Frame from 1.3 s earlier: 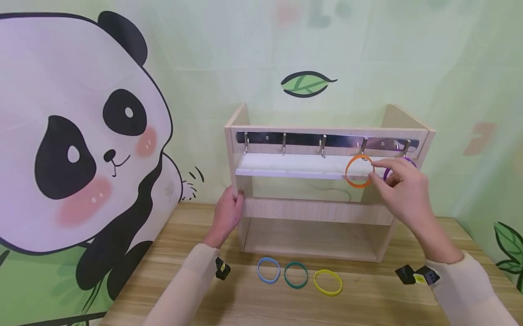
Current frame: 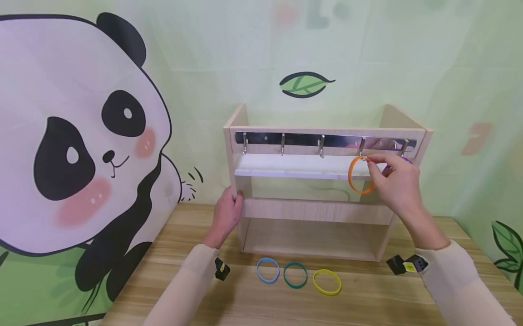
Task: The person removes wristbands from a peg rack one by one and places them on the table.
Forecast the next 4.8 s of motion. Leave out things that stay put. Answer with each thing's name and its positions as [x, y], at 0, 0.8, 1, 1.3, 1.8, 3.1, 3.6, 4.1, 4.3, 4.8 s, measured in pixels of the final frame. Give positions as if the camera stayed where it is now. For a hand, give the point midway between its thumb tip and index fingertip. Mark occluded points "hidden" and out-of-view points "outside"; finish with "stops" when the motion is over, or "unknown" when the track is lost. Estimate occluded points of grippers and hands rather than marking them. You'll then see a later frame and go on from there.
orange wristband: [362, 175] [367, 178] [368, 183] [368, 194] [367, 217] [362, 263] [361, 275] [361, 280] stops
right hand: [357, 161] [360, 161] [359, 165] [356, 176] [354, 199] [348, 242] [349, 253] [350, 259] stops

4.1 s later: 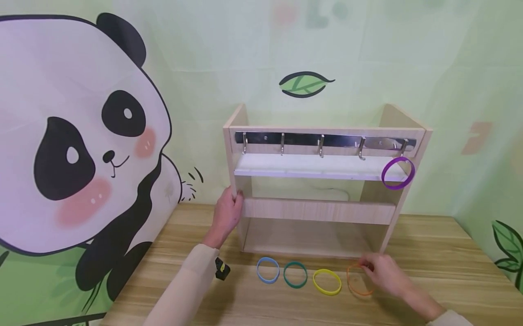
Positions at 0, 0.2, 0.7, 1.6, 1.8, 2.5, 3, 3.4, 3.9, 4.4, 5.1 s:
right hand: [349, 258] [350, 260] [351, 260] [348, 261] [347, 261] [349, 256] [357, 240] [371, 222] [394, 191] [400, 169] [396, 168]

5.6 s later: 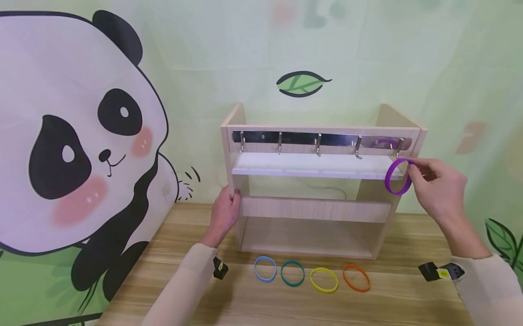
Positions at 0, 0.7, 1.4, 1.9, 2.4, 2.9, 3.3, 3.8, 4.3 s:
purple wristband: [399, 177] [392, 206] [380, 239] [381, 253] [386, 260] [394, 267] [397, 276] stops
right hand: [395, 163] [385, 189] [369, 222] [370, 235] [375, 243] [383, 251] [386, 258] stops

